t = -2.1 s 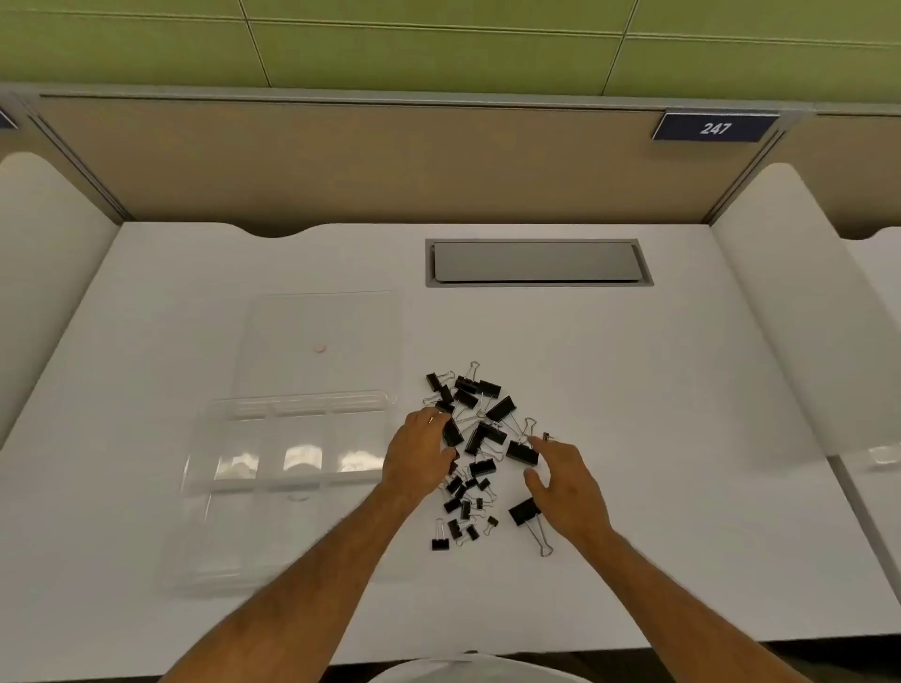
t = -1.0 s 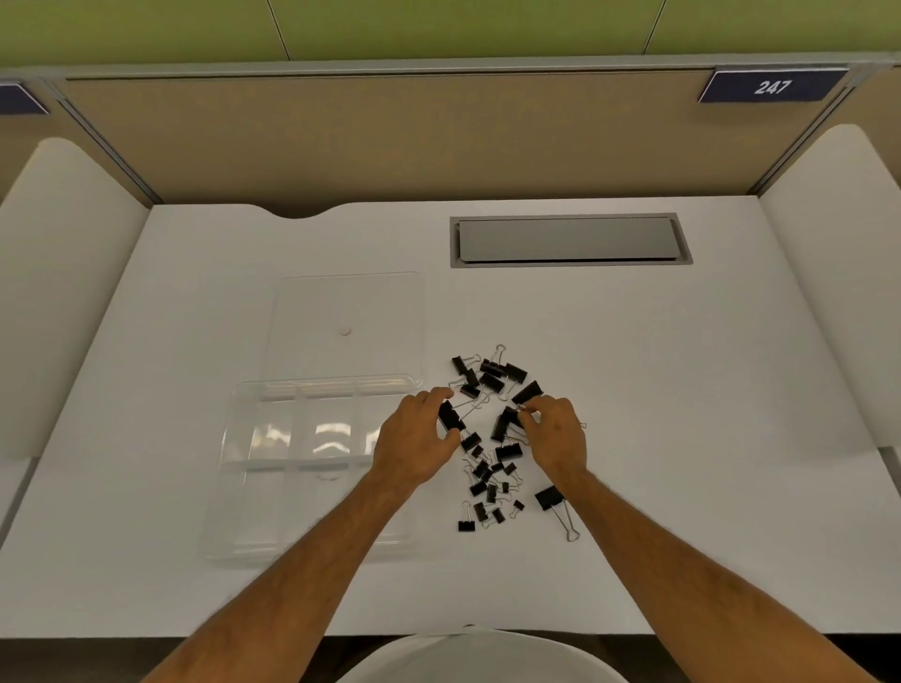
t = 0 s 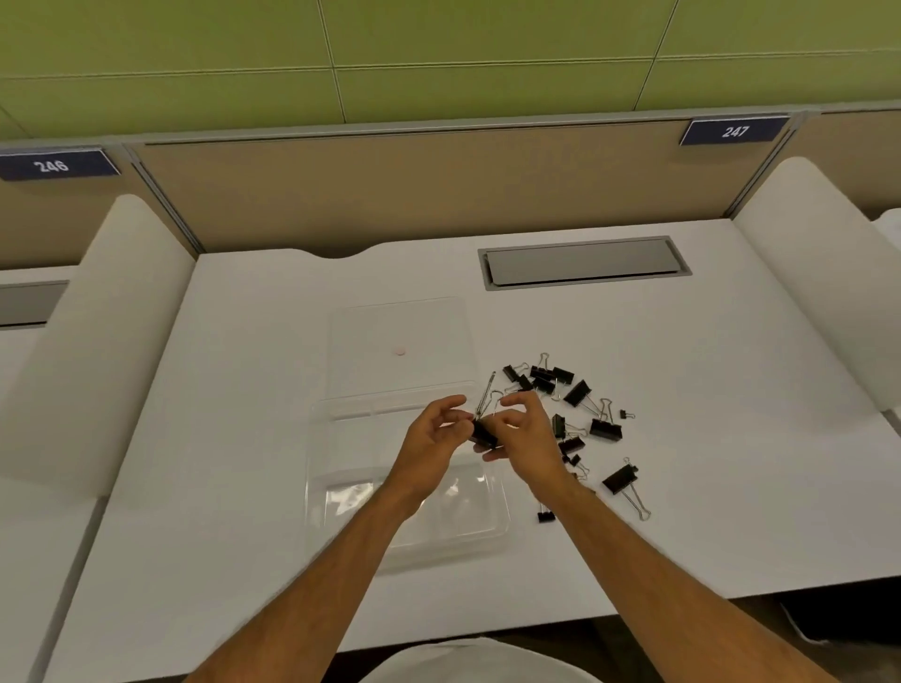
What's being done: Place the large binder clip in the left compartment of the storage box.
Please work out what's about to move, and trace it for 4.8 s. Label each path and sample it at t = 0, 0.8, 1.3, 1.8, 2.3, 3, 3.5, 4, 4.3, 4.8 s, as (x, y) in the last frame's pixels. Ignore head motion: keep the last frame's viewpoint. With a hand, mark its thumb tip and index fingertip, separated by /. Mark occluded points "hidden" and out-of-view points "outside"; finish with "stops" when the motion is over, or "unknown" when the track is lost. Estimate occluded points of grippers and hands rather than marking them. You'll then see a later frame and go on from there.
large black binder clip: (477, 427) (425, 437) (346, 452) (352, 463) (343, 464) (351, 462) stops
large black binder clip: (486, 435) (438, 437) (418, 425) (388, 439) (349, 458) (357, 451) stops
large black binder clip: (605, 430) (605, 430) (605, 430) (605, 430) (605, 430) (605, 430) (610, 426) (613, 423) (606, 422) (641, 427)
left hand: (467, 424)/(467, 400) (407, 430)/(405, 412) (326, 447)/(325, 432) (332, 455)/(338, 437) (322, 457)/(321, 436) (423, 429)/(426, 410) (530, 421)/(535, 404) (556, 418)/(561, 402) (554, 408)/(561, 392) (567, 399)/(590, 379)
right hand: (489, 418)/(498, 409) (437, 427)/(434, 436) (424, 418)/(420, 424) (391, 430)/(387, 431) (353, 450)/(354, 450) (458, 424)/(451, 418) (589, 424)/(583, 417) (598, 415)/(619, 420) (598, 417)/(617, 418) (631, 421)/(648, 408)

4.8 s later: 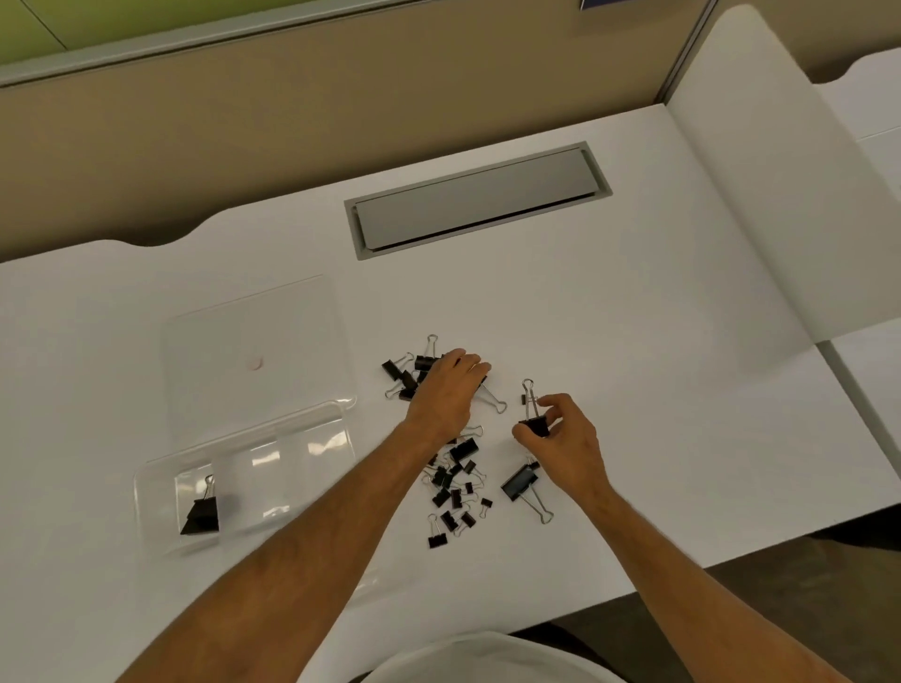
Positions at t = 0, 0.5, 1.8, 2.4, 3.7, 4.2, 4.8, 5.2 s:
large black binder clip: (535, 425) (535, 422) (328, 507) (318, 509) (192, 480) (170, 486) (180, 485) (180, 485)
large black binder clip: (476, 380) (470, 392) (165, 528) (167, 518) (178, 513) stops
left hand: (453, 399)/(480, 368) (466, 410)/(473, 369) (176, 549)/(134, 510) (178, 530)/(137, 491) (181, 537)/(154, 510) (232, 519)/(211, 494) (414, 499)/(395, 464) (437, 511)/(419, 475)
right hand: (518, 427)/(540, 405) (520, 429)/(544, 394) (290, 542)/(314, 491) (276, 541)/(302, 489) (281, 560)/(295, 501) (344, 532)/(354, 478) (506, 502)/(535, 440) (500, 503)/(526, 443)

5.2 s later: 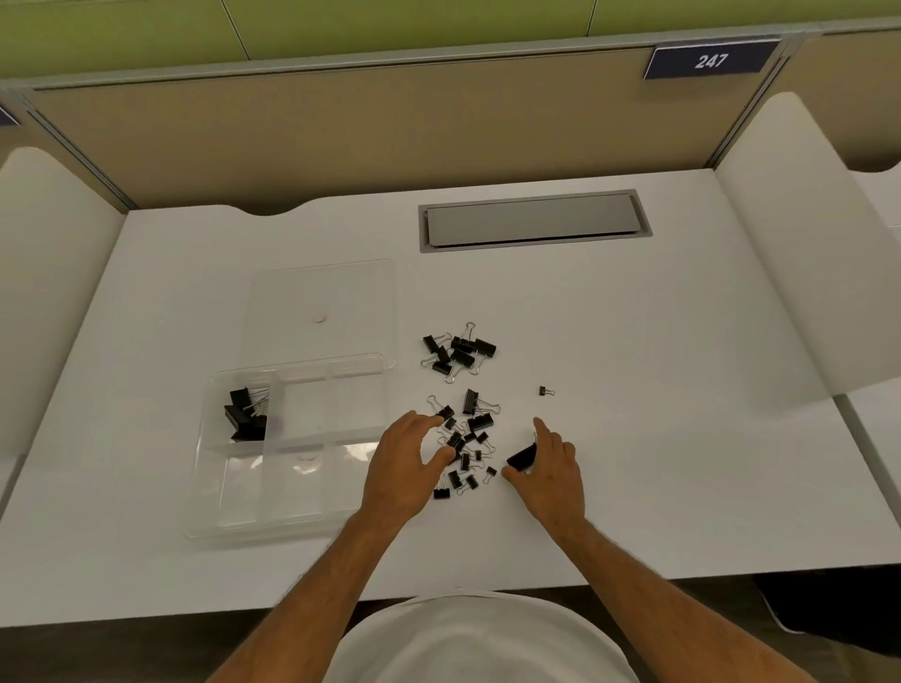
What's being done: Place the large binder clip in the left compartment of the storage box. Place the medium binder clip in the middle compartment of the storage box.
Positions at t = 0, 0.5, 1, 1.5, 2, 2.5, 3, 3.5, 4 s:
large black binder clip: (522, 458) (523, 444) (534, 430) (478, 417) (391, 419) (269, 429) (257, 401) (265, 388) (265, 388)
left hand: (450, 445)/(440, 415) (456, 435)/(452, 408) (437, 395)/(437, 366) (332, 404)/(311, 375) (233, 445)/(206, 401) (238, 450)/(204, 404) (240, 448)/(209, 403) (237, 448)/(210, 403) (269, 450)/(248, 408)
right hand: (504, 470)/(537, 424) (512, 455)/(542, 403) (524, 439)/(559, 388) (470, 427)/(495, 373) (368, 432)/(400, 377) (228, 407)/(251, 390) (241, 408)/(263, 375) (323, 433)/(325, 411) (436, 454)/(439, 438)

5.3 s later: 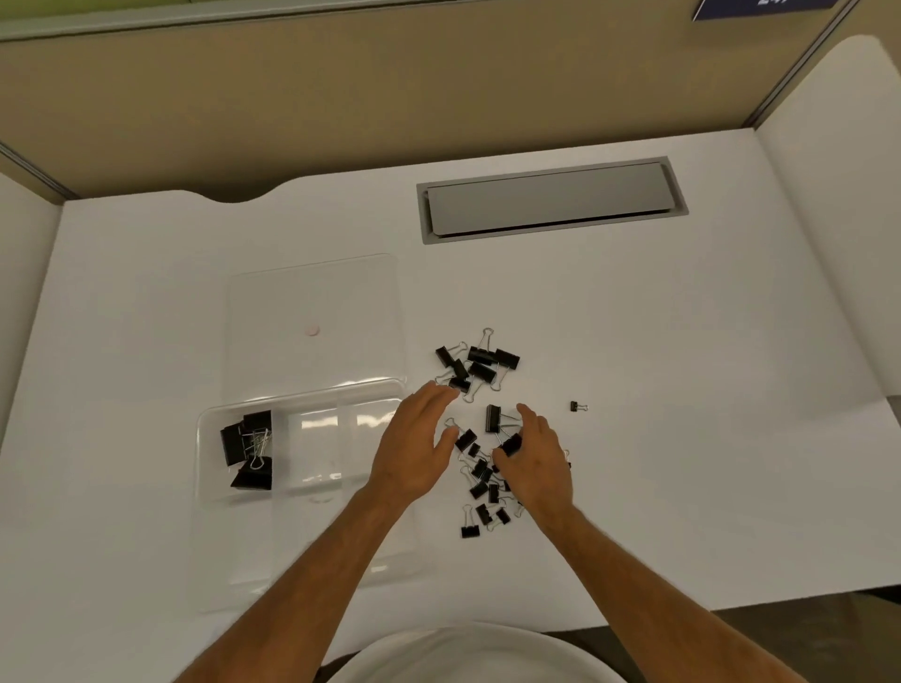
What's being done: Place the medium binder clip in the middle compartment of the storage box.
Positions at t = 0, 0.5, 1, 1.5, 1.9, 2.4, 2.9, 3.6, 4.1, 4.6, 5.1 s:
medium black binder clip: (493, 418) (498, 429) (485, 426) (371, 478) (295, 484) (300, 457) (305, 471) (303, 460) stops
medium black binder clip: (511, 444) (531, 457) (544, 469) (480, 472) (415, 480) (413, 501) (403, 487) (326, 463) (333, 456) stops
left hand: (451, 425)/(453, 389) (498, 439)/(501, 400) (492, 434)/(494, 417) (378, 496)/(374, 486) (285, 496)/(283, 490) (296, 465)/(288, 465) (292, 463)/(291, 455) (250, 508)/(237, 464) (335, 496)/(325, 452) (386, 488)/(372, 443) (383, 507)/(367, 467)
right hand: (497, 449)/(521, 406) (518, 465)/(548, 415) (532, 481)/(567, 428) (468, 497)/(494, 429) (397, 508)/(423, 440) (391, 528)/(419, 469) (376, 512)/(402, 456) (307, 476)/(320, 418) (441, 468)/(452, 424) (525, 426)/(530, 394) (504, 379)/(488, 352)

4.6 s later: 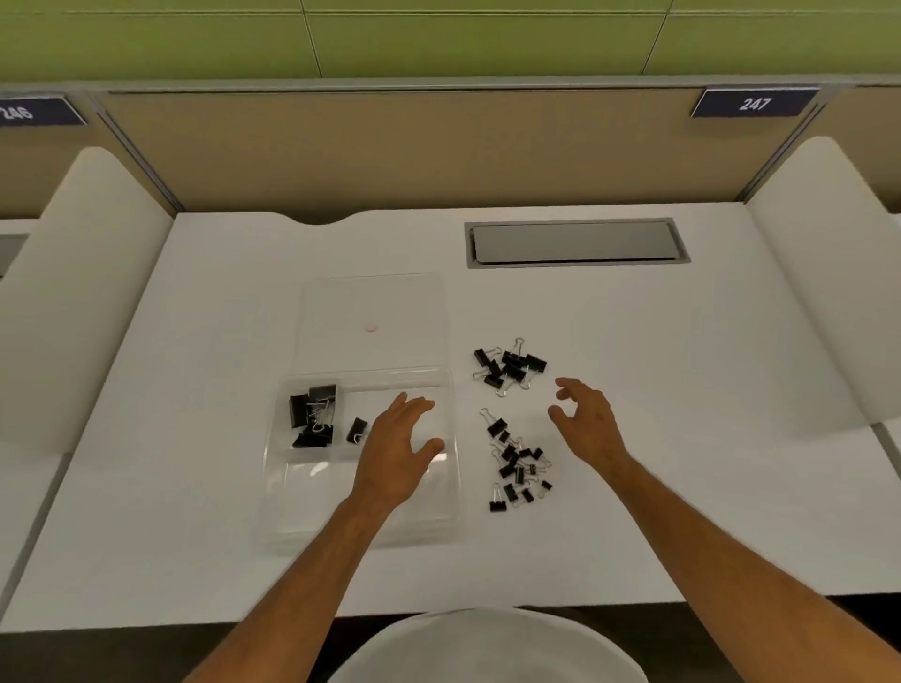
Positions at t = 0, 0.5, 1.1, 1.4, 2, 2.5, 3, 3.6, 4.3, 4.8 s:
medium black binder clip: (514, 372) (514, 372) (514, 372) (514, 372) (514, 372) (503, 386) (507, 392) (442, 408) (360, 425) (363, 425)
medium black binder clip: (514, 359) (514, 359) (519, 384) (515, 386) (515, 395) (532, 400) (554, 409) (497, 412) (450, 448) (432, 441)
medium black binder clip: (535, 363) (529, 364) (541, 367) (548, 368) (560, 371) stops
left hand: (439, 440)/(430, 403) (435, 456)/(425, 421) (454, 415)/(451, 391) (459, 406)/(461, 383) (471, 393)/(476, 373) (507, 395)/(497, 372) (511, 402)/(499, 381) (450, 422)/(441, 392) (366, 436)/(359, 391) (369, 429)/(353, 382)
right hand: (554, 410)/(558, 385) (535, 377)/(522, 355) (536, 376)/(528, 368) (526, 382)/(523, 372) (520, 403)/(515, 381) (529, 411)/(537, 388) (549, 420)/(559, 398) (490, 427)/(499, 402) (436, 467)/(447, 439) (415, 459)/(427, 429)

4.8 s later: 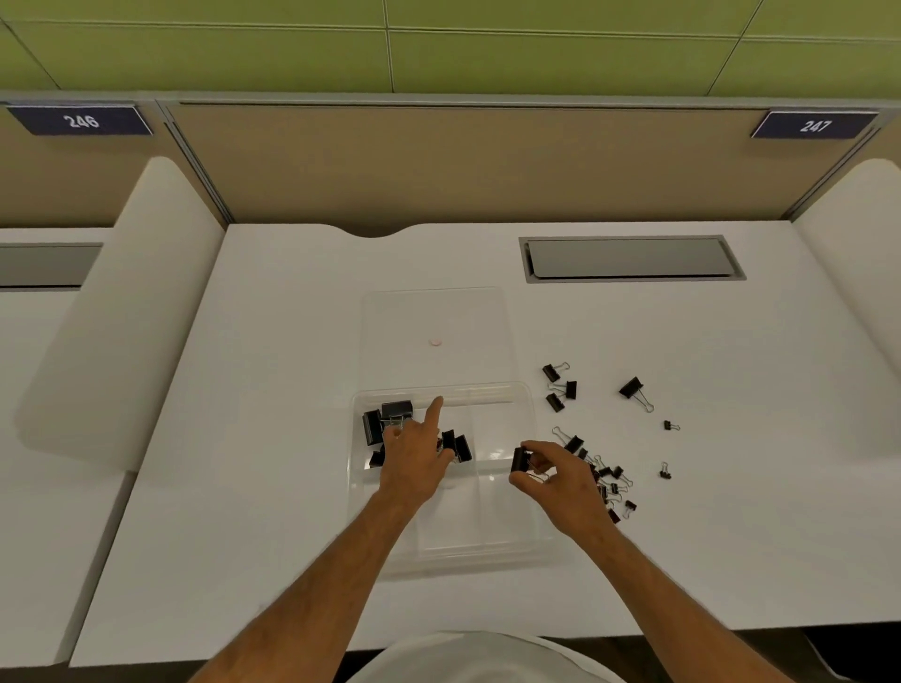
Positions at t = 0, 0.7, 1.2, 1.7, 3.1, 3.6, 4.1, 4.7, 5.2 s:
medium black binder clip: (521, 459) (448, 447) (448, 447) (448, 447) (448, 447) (448, 447) (448, 447) (448, 447) hidden
medium black binder clip: (631, 387) (631, 387) (631, 387) (631, 387) (602, 426) (510, 441) (449, 440) stops
left hand: (454, 446)/(435, 398) (427, 464)/(410, 416) (497, 466)/(489, 423) (547, 466)/(532, 421) (482, 473)/(455, 432) (426, 487)/(408, 443) (424, 488)/(408, 444) (423, 488)/(408, 444) (485, 487)/(467, 444)
right hand: (513, 479)/(522, 447) (458, 452)/(466, 408) (562, 477)/(567, 437) (640, 448)/(649, 413) (593, 438)/(604, 393) (503, 454)/(519, 401) (439, 452)/(445, 401) (483, 465)/(485, 417) (597, 498)/(593, 462)

